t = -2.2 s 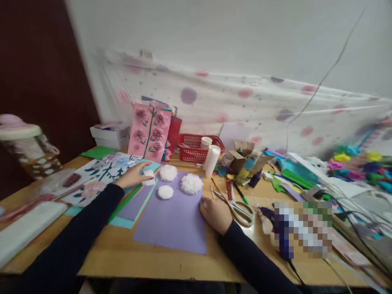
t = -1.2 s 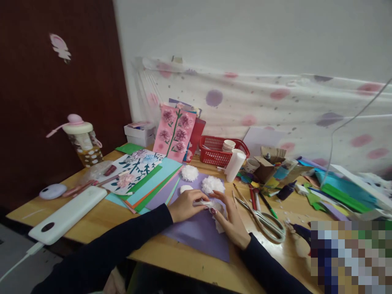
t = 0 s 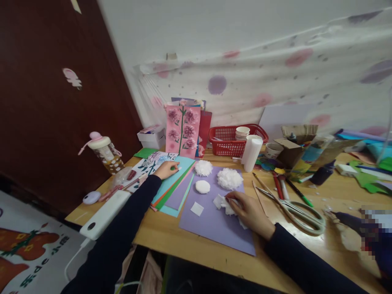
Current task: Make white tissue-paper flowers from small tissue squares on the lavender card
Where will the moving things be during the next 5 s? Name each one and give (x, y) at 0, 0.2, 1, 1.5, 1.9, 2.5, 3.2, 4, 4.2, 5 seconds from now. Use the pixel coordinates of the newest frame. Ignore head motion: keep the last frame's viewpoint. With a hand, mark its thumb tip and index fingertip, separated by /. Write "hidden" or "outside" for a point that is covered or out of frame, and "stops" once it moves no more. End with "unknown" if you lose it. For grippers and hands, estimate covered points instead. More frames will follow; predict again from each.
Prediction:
left hand: (180, 168)/(181, 164) (181, 171)/(181, 167) (178, 183)/(182, 183) (185, 167)/(189, 163) (164, 168)/(170, 164) (172, 174)/(169, 176) (190, 165)/(196, 158) (204, 168)/(203, 157) (209, 164)/(211, 149) (233, 174)/(242, 164)
right hand: (229, 200)/(226, 201) (230, 200)/(226, 201) (240, 194)/(237, 189) (191, 155)/(176, 172) (185, 151)/(186, 164) (173, 129)/(180, 134) (192, 150)/(186, 161) (266, 136)/(255, 142) (229, 175)/(226, 150) (233, 167)/(228, 166)

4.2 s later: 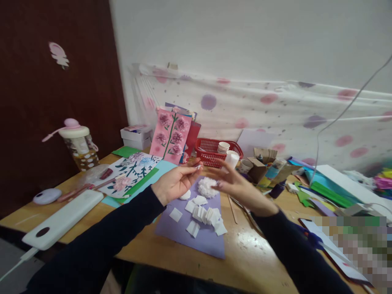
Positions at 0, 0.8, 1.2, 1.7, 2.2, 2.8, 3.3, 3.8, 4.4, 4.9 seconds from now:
left hand: (196, 170)/(200, 157) (216, 181)/(225, 174) (202, 171)/(204, 162) (209, 165)/(212, 165) (235, 195)/(229, 203) (244, 209)/(245, 199) (257, 208)/(251, 192) (277, 224)/(276, 189) (255, 219)/(262, 183) (237, 199)/(243, 194)
right hand: (214, 181)/(213, 160) (216, 176)/(212, 174) (224, 177)/(231, 185) (224, 183)/(227, 190) (227, 188)/(227, 206) (233, 186)/(231, 189) (253, 182)/(236, 184) unknown

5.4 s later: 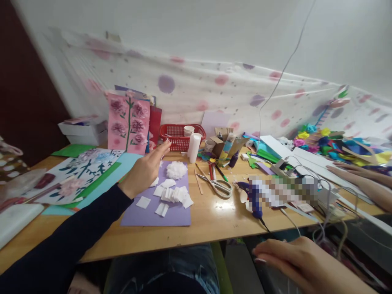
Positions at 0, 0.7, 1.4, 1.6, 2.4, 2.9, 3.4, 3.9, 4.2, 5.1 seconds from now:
stack of white tissue squares: (173, 195) (173, 195) (173, 195) (173, 195) (164, 198) (164, 197) (172, 197) stops
left hand: (162, 158)/(171, 143) (161, 187)/(166, 180) (155, 176)/(159, 176) (147, 193)/(151, 190) (152, 183)/(152, 186) (153, 191)/(153, 192) (145, 174)/(142, 176) (152, 188)/(152, 185) (151, 188)/(151, 191) (87, 178)/(91, 161)
right hand: (258, 259)/(258, 261) (180, 203)/(182, 181) (175, 178)/(172, 179) (175, 176)/(172, 174) (164, 196)/(161, 194) (165, 193)/(161, 193) (176, 179)/(170, 180) (180, 183)/(176, 187) stops

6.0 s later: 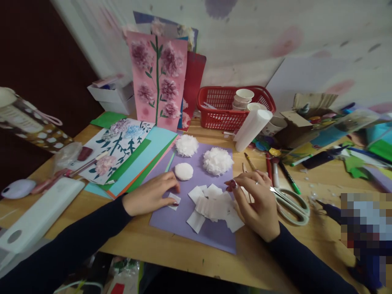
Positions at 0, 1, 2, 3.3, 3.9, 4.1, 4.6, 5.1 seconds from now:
small white tissue square: (174, 201) (214, 183) (215, 184) (215, 194) (216, 184) (220, 181) (217, 180) (215, 181)
left hand: (178, 197)/(177, 194) (216, 183)/(211, 173) (215, 183)/(216, 180) (219, 199)/(208, 195) (216, 191)/(215, 184) (212, 183)/(220, 180) (212, 182)/(218, 177) (210, 182)/(211, 183)
right hand: (235, 184)/(231, 191) (225, 184)/(216, 198) (221, 182)/(214, 189) (217, 190)/(218, 200) (221, 185)/(218, 193) (222, 183)/(216, 189) (220, 182)/(213, 184) (221, 184)/(214, 188)

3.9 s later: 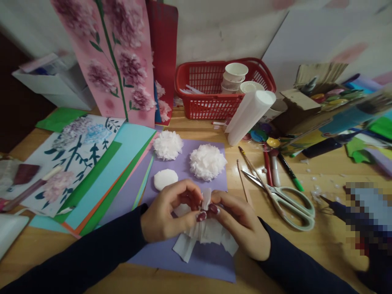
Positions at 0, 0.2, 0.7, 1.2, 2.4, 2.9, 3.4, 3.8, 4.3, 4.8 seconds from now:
left hand: (205, 215)/(204, 205) (199, 202)/(210, 198) (199, 201)/(207, 191) (197, 199)/(198, 201) (200, 202)/(210, 200) (197, 201)/(210, 199) (199, 199)/(208, 199) (196, 200)/(205, 201) (201, 202)/(207, 204) (200, 203)/(206, 203)
right hand: (212, 208)/(208, 217) (213, 204)/(205, 212) (210, 201)/(202, 203) (212, 205)/(202, 209) (213, 204)/(202, 211) (211, 201)/(205, 209) stops

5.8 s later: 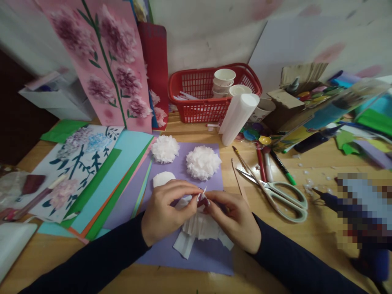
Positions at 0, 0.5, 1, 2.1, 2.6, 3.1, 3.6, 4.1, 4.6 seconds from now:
thin translucent white tissue layer: hidden hidden hidden hidden hidden (190, 180) (184, 175) (113, 166) (108, 169)
left hand: (196, 195)/(205, 195) (193, 195)/(201, 194) (194, 191)/(193, 180) (199, 193)/(208, 189) (193, 184)/(198, 181) (177, 173)/(190, 176) (188, 179)/(186, 176) (117, 167)/(115, 156) (209, 207)/(214, 192)
right hand: (204, 202)/(194, 203) (206, 201)/(196, 204) (205, 201)/(199, 203) (207, 198)/(197, 201) (208, 196)/(201, 206) (212, 192)/(207, 204) (213, 193)/(209, 204) (210, 197)/(207, 208) (211, 200)/(206, 201)

